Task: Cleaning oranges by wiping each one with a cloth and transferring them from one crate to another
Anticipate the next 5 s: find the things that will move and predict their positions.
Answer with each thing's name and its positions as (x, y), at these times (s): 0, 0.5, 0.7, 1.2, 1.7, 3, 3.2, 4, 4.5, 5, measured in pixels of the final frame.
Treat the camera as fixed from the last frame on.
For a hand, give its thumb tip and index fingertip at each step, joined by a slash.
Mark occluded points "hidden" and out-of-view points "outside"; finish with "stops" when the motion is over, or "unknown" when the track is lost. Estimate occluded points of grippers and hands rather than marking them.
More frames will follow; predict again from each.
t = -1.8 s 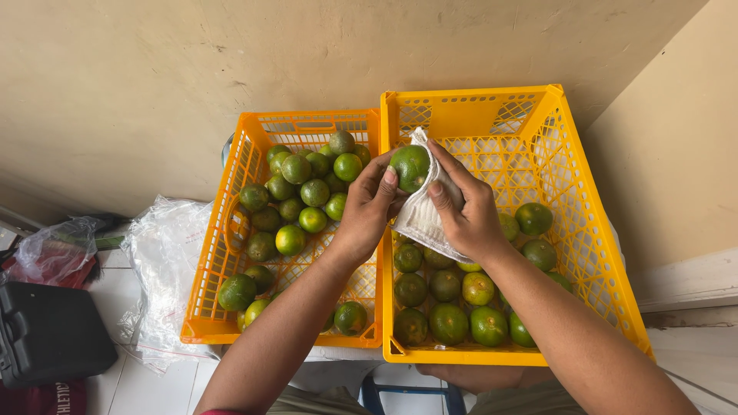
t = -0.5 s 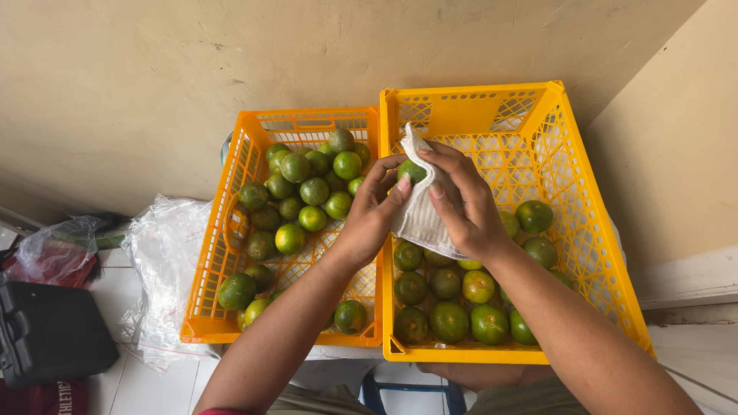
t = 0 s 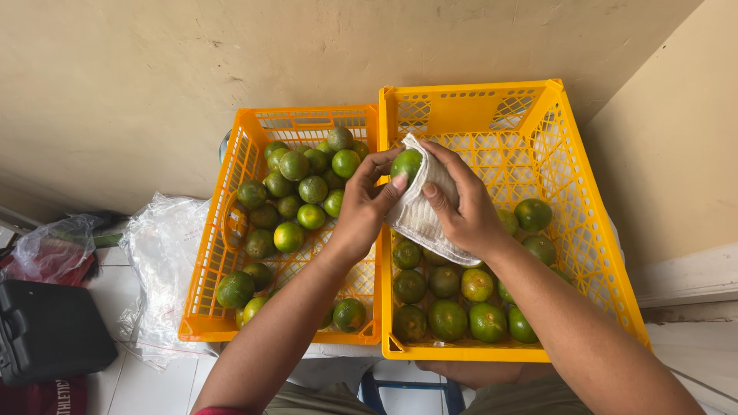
green orange: (409, 169) (405, 192) (408, 179) (406, 174) (411, 171) (407, 181) (410, 173) (416, 171) (406, 186) (400, 193)
white cloth: (424, 207) (414, 213) (419, 200) (423, 192) (431, 203) (428, 203) (432, 203) (432, 211) (421, 212) (416, 216)
left hand: (401, 173)/(399, 151) (390, 161)/(409, 181) (401, 173)/(412, 163) (399, 175)/(397, 165) (407, 182)/(405, 148) (392, 171)/(393, 165) (415, 190)/(405, 166) (412, 184)/(420, 149) (386, 159)/(402, 173) (392, 154)/(401, 187)
right hand: (429, 182)/(422, 141) (396, 216)/(388, 167) (409, 196)/(404, 152) (404, 201)/(411, 144) (409, 199)/(422, 137) (403, 206)/(414, 142) (407, 202)/(419, 142) (415, 198)/(428, 140) (395, 213)/(408, 147) (391, 222)/(398, 155)

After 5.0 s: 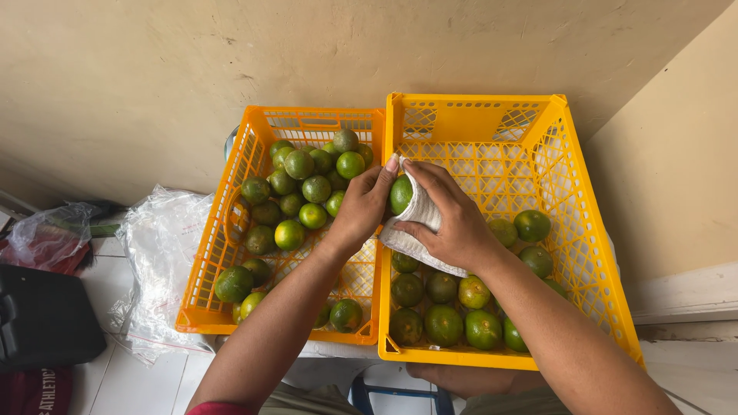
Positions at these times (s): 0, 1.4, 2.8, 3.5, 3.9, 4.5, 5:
green orange: (405, 195) (421, 174) (412, 175) (408, 182) (411, 183) (412, 177) (404, 185)
white cloth: (420, 218) (431, 223) (426, 197) (423, 205) (426, 202) stops
left hand: (398, 156)/(405, 190) (413, 183)/(413, 155) (397, 166)/(411, 161) (387, 166)/(398, 183) (385, 170)/(392, 186) (413, 183)/(404, 167) (383, 159)/(404, 173)
right hand: (395, 223)/(405, 158) (418, 200)/(437, 146) (416, 198)/(422, 152) (408, 214)/(417, 169) (404, 216)/(427, 161) (415, 208)/(432, 168) (411, 212)/(422, 171)

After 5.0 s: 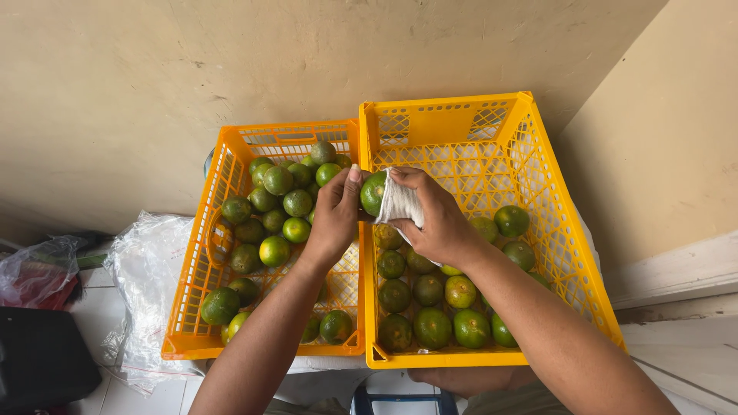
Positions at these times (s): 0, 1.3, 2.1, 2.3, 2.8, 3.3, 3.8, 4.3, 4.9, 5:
green orange: (378, 194) (388, 184) (382, 194) (381, 185) (376, 181) (378, 179) (375, 180) (381, 183) (378, 176) (378, 175)
white cloth: (401, 205) (411, 205) (401, 204) (399, 204) (392, 187) (394, 197) stops
left hand: (356, 170)/(378, 181) (384, 193)/(386, 166) (368, 175)/(380, 192) (386, 186)/(382, 176) (373, 179)/(376, 172) (373, 181)/(376, 171) (368, 179)/(368, 171) (390, 196)/(377, 163) (372, 182)/(371, 158) (366, 179)/(370, 155)
right hand: (387, 220)/(394, 179) (388, 214)/(408, 168) (384, 224)/(392, 174) (376, 221)/(386, 163) (388, 204)/(381, 160) (406, 188)/(393, 163) (396, 195)/(384, 174) (405, 189)/(387, 158) (404, 191)/(393, 164) (397, 195)/(388, 171)

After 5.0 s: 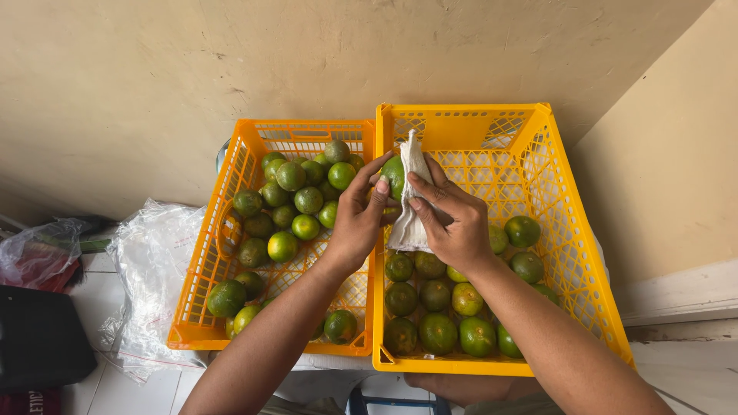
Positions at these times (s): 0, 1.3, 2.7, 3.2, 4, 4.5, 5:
green orange: (397, 178) (406, 182) (411, 186) (404, 180) (409, 188) stops
white cloth: (413, 199) (421, 208) (430, 194) (424, 196) (424, 201) (422, 206) (422, 210)
left hand: (384, 181)/(389, 157) (399, 189)/(398, 158) (409, 200)/(405, 160) (394, 188)/(395, 153) (408, 199)/(403, 164) (404, 195)/(398, 158) (411, 200)/(403, 163)
right hand: (416, 199)/(409, 174) (436, 185)/(426, 154) (442, 186)/(425, 164) (441, 188)/(425, 169) (438, 187)/(424, 164) (441, 186)/(425, 161) (436, 190)/(421, 158)

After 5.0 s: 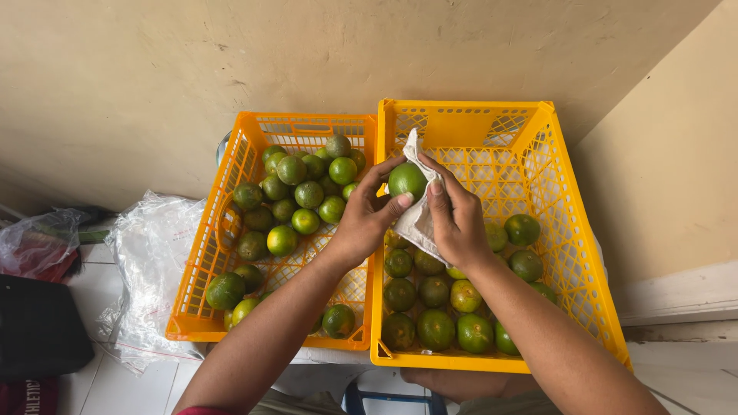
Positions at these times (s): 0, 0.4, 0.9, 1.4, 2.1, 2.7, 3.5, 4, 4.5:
left hand: (411, 195)/(404, 157) (411, 196)/(398, 170) (382, 173)/(395, 163) (395, 185)/(395, 159) (411, 201)/(404, 164) (404, 191)/(401, 159) (390, 182)/(394, 150) (385, 176)/(392, 161) (385, 175)/(392, 151)
right hand: (437, 185)/(422, 153) (433, 187)/(418, 154) (409, 200)/(408, 154) (420, 197)/(413, 162) (436, 184)/(421, 157) (432, 186)/(424, 153) (414, 197)/(410, 162) (421, 199)/(426, 161) (415, 198)/(420, 160)

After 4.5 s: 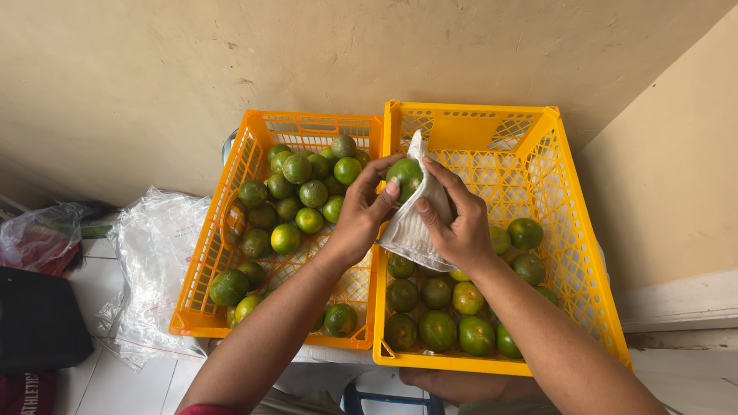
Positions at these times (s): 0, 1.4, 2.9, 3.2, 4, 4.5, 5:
green orange: (405, 180) (414, 184) (415, 183) (398, 185) (398, 199) (405, 178) (411, 174)
left hand: (391, 176)/(398, 152) (417, 202)/(406, 171) (412, 192)/(411, 158) (388, 175)/(397, 169) (392, 176)/(411, 184) (394, 178)/(395, 156) (396, 180)/(408, 158)
right hand: (421, 199)/(427, 161) (430, 193)/(425, 158) (446, 184)/(433, 147) (404, 211)/(410, 162) (397, 221)/(398, 175) (413, 203)/(425, 155) (413, 203)/(429, 153)

